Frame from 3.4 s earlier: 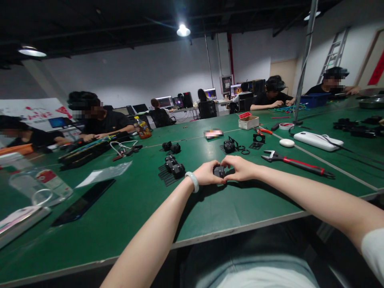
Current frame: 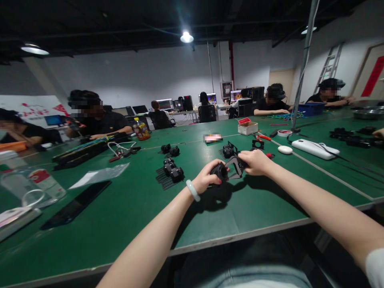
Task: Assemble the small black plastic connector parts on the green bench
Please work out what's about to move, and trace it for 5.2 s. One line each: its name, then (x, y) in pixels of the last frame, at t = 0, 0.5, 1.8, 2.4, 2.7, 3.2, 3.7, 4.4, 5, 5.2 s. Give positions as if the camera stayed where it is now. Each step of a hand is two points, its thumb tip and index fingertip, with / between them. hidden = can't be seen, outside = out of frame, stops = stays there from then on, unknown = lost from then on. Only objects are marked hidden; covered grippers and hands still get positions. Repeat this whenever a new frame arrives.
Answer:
red and black adjustable wrench: (246, 162) (245, 164) (229, 172) (230, 169) (235, 164) (235, 162) (228, 163) (217, 175) (212, 175) (211, 178)
left hand: (220, 181)/(227, 169) (224, 187)/(230, 171) (225, 180)/(224, 165) (218, 178)/(220, 162) (211, 169)/(221, 162) (209, 164)/(220, 160) (205, 161)/(218, 159) (205, 163)/(217, 162) (205, 162)/(216, 160) (206, 165)/(215, 162)
right hand: (247, 166)/(242, 162) (247, 167)/(242, 164) (241, 172)/(232, 169) (238, 172)/(235, 167) (239, 171)/(237, 167) (241, 171)/(232, 160) (234, 188)/(229, 156) (232, 187)/(228, 160) (229, 187)/(227, 161) (229, 188)/(228, 161)

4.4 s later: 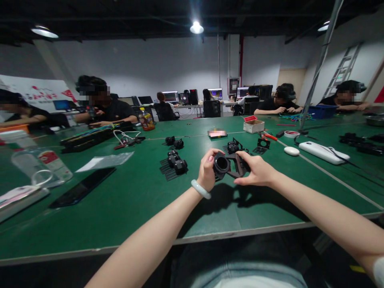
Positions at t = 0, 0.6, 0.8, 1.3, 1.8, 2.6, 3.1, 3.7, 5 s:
black plastic connector housing: (221, 165) (220, 163) (220, 165) (219, 166) (224, 169) (226, 172) (224, 164) (222, 166) (225, 171)
red and black adjustable wrench: (241, 165) (240, 165) (240, 166) (241, 169) (243, 168) (245, 170) (246, 165) (283, 159) hidden
left hand: (212, 157)/(223, 156) (211, 155)/(222, 155) (212, 159)/(221, 156) (218, 174)/(219, 156) (234, 183)/(227, 158) (237, 187)/(227, 159) (234, 171)/(226, 155) (233, 168)/(222, 164) (237, 179)/(224, 170)
right hand: (237, 183)/(234, 155) (234, 183)/(234, 157) (234, 183)/(234, 157) (236, 187)/(235, 154) (240, 187)/(238, 154) (241, 189)/(239, 155) (241, 181)/(240, 151) (255, 157)/(267, 161) unknown

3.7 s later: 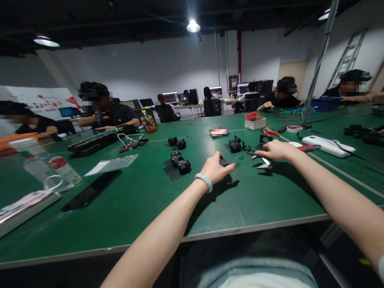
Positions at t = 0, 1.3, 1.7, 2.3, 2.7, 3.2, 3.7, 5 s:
black plastic connector housing: (224, 163) (228, 168) (227, 169) (227, 169) (225, 173) (223, 170) (223, 170) (217, 160)
red and black adjustable wrench: (285, 154) hidden hidden (274, 155) (300, 163) stops
left hand: (235, 165)/(224, 161) (239, 176)/(226, 168) (239, 176)/(226, 167) (237, 179)/(225, 165) (227, 179)/(225, 170) (228, 177)/(224, 172) (228, 177)/(224, 172) (221, 163)/(215, 158)

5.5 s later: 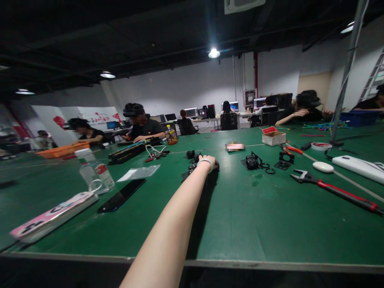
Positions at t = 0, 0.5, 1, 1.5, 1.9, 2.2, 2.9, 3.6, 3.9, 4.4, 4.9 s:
black plastic connector housing: (216, 166) (212, 163) (209, 161) stops
black plastic connector housing: (251, 163) (251, 163) (250, 162) (247, 164) (238, 178) (238, 193) (242, 193) stops
left hand: (219, 167)/(214, 163) (211, 161)/(207, 159) (231, 162)/(231, 163) (237, 171)/(234, 167) (242, 188)/(241, 174) (240, 203)/(240, 188) (242, 201)/(241, 190) (247, 203)/(245, 189) (247, 205)/(244, 188) (249, 205)/(244, 184) (254, 205)/(247, 186)

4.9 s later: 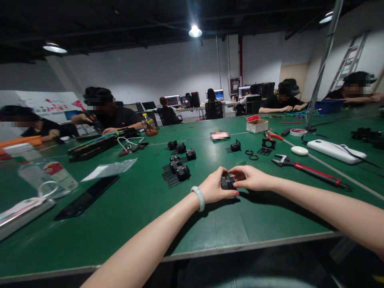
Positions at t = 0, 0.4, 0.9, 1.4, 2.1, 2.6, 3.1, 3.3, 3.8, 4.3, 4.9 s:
black plastic connector housing: (227, 182) (227, 183) (226, 181) (226, 180) (241, 175) (237, 176) (239, 177) (239, 179) stops
black plastic ring nut: (253, 157) (254, 157) (256, 158) (249, 157) (251, 160) (248, 174) (247, 175) (247, 177) stops
left hand: (237, 195)/(230, 176) (235, 192)/(229, 178) (233, 190)/(227, 176) (233, 189)/(227, 176) (248, 183)/(242, 170) (246, 185)/(240, 172) (247, 187)/(241, 173) (247, 189)/(241, 174) (247, 189)/(241, 175) (246, 193)/(242, 176) (247, 193)/(243, 175)
right hand: (235, 187)/(226, 175) (243, 178)/(236, 168) (256, 161)/(253, 160) (252, 161)/(251, 162) (253, 168)/(253, 168) (251, 178)/(245, 169) (250, 184)/(245, 171) (250, 185)/(245, 172) (250, 187)/(244, 174) (250, 189)/(243, 176) (248, 186)/(243, 176)

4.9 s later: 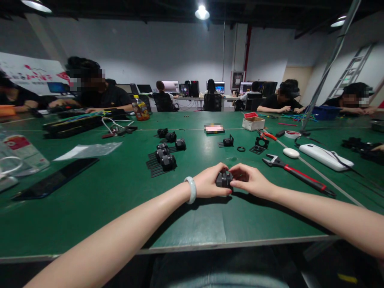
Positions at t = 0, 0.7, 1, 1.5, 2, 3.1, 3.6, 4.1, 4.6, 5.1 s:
right hand: (233, 186)/(230, 175) (234, 187)/(230, 176) (233, 187)/(230, 176) (234, 188)/(230, 177) (235, 189)/(230, 177) (238, 187)/(235, 171) (235, 193)/(231, 177) (234, 187)/(230, 178) (234, 186)/(230, 178) (237, 192)/(233, 180)

